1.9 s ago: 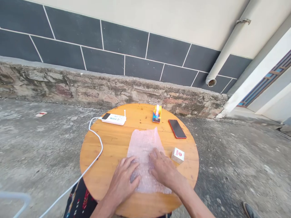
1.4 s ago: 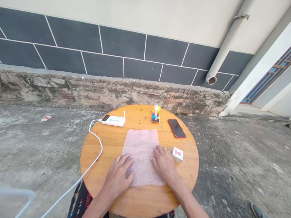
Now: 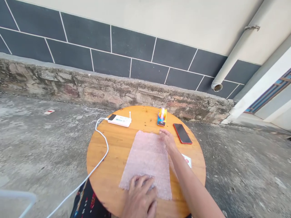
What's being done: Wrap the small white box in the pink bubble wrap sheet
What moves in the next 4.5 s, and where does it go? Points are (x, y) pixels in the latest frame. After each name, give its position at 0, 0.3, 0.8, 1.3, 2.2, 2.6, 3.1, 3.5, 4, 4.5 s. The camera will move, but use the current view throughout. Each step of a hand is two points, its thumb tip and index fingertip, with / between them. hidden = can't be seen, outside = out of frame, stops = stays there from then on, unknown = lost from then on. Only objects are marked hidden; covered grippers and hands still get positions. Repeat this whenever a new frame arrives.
left hand: (153, 200)/(158, 193) (150, 200)/(157, 193) (156, 206)/(160, 193) (146, 157)/(152, 151) (143, 162)/(147, 155) (147, 166)/(148, 156) (146, 167)/(148, 157) (145, 164)/(149, 159) (137, 150)/(139, 147) (142, 179)/(145, 163)
right hand: (157, 132)/(155, 132) (155, 151)/(153, 149) (154, 156)/(152, 155) (155, 158)/(153, 155) (166, 185)/(161, 172) (172, 175)/(167, 168) (156, 151)/(158, 142) (157, 151)/(158, 143) (156, 151)/(158, 143) (161, 150)/(160, 143)

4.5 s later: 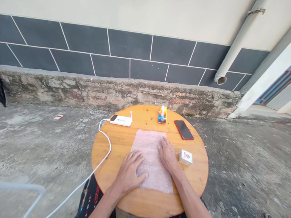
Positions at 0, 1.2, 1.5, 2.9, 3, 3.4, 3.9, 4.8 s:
pink bubble wrap sheet: (151, 160) (148, 163) (148, 163) (148, 163) (148, 163) (150, 160) (150, 154) (153, 153)
small white box: (186, 157) (150, 154) (150, 154) (150, 155) (149, 155) (149, 155) (149, 155) (151, 161)
left hand: (144, 174)/(146, 160) (144, 177)/(144, 152) (144, 176)/(144, 151) (144, 176)/(145, 152) (144, 176)/(145, 152) (137, 165)/(141, 156) (142, 171)/(148, 169) (147, 162)/(151, 159)
right hand: (161, 146)/(160, 139) (153, 159)/(148, 150) (153, 159)/(148, 150) (152, 160)/(148, 149) (153, 159)/(151, 146) (156, 189)/(152, 192) (160, 176)/(157, 180) (153, 161)/(149, 159)

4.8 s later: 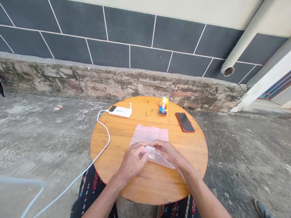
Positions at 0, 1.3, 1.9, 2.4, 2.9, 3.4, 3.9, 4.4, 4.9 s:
left hand: (146, 153)/(150, 151) (147, 152)/(149, 152) (127, 146)/(129, 144) (132, 157)/(131, 155) (138, 154)/(136, 156) (139, 153)/(136, 153) (141, 151)/(138, 156) (142, 152)/(141, 152) (142, 152)/(140, 156)
right hand: (152, 152)/(149, 150) (161, 160)/(154, 158) (152, 155)/(149, 156) (153, 154)/(149, 157) (154, 155)/(150, 158) (153, 155)/(150, 158) (153, 155)/(151, 160) (151, 158)/(150, 159) (151, 158)/(149, 158)

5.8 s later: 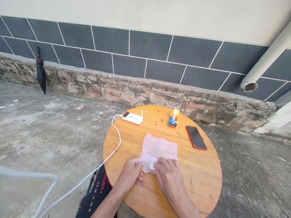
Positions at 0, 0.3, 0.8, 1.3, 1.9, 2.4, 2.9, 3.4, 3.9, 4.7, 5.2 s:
pink bubble wrap sheet: (158, 153) (159, 152) (159, 151) (160, 151) (164, 152) (166, 159) (166, 158) (164, 157) (163, 155) (161, 152) (161, 151)
small white box: (153, 164) (154, 164) (155, 164) (157, 165) (158, 166) (159, 168) (160, 169) (160, 170) (159, 168) hidden hidden
left hand: (146, 162)/(145, 168) (146, 161)/(145, 165) (149, 160)/(148, 164) (151, 162)/(151, 166) (153, 172)/(161, 173) (153, 171)/(160, 175) (153, 172)/(159, 177) (153, 171)/(159, 177) (153, 172)/(159, 179) (154, 172)/(158, 180) (153, 170)/(158, 175)
right hand: (157, 168)/(155, 168) (157, 168)/(154, 167) (159, 170)/(152, 166) (158, 170)/(155, 154) (162, 173)/(157, 155) (185, 188)/(184, 183) (175, 179)/(173, 185) (169, 172)/(169, 178) (166, 168)/(168, 176) (162, 173)/(157, 172) (161, 175)/(156, 172)

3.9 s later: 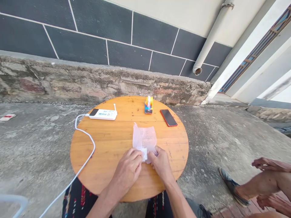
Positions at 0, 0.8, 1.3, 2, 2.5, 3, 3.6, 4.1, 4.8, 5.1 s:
left hand: (138, 161)/(145, 164) (140, 159)/(144, 165) (138, 159)/(144, 161) (138, 159)/(148, 153) (139, 159)/(146, 159) (141, 158)/(145, 159) (135, 157)/(139, 153) (138, 159)/(143, 152) (139, 155)/(145, 148) (139, 155)/(148, 149)
right hand: (150, 151)/(152, 157) (147, 158)/(142, 159) (146, 159)/(141, 159) (150, 166)/(141, 157) (153, 164)/(149, 161) (146, 158)/(143, 160) (147, 157)/(143, 159) (150, 161)/(145, 163) (150, 161)/(146, 165) (150, 161)/(147, 165)

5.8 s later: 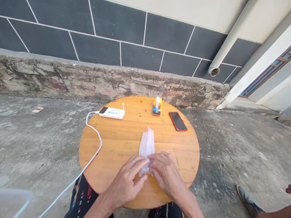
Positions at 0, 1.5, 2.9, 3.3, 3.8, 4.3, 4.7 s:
left hand: (142, 173)/(150, 162) (146, 168)/(152, 170) (145, 170)/(148, 173) (144, 169)/(150, 171) (145, 168)/(151, 172) (146, 169)/(151, 173) (147, 169)/(155, 173)
right hand: (153, 167)/(151, 172) (155, 155)/(147, 155) (154, 138)/(148, 141) (152, 145)/(152, 145) (154, 147)/(153, 146) (156, 177)/(148, 163) (154, 172)/(148, 162)

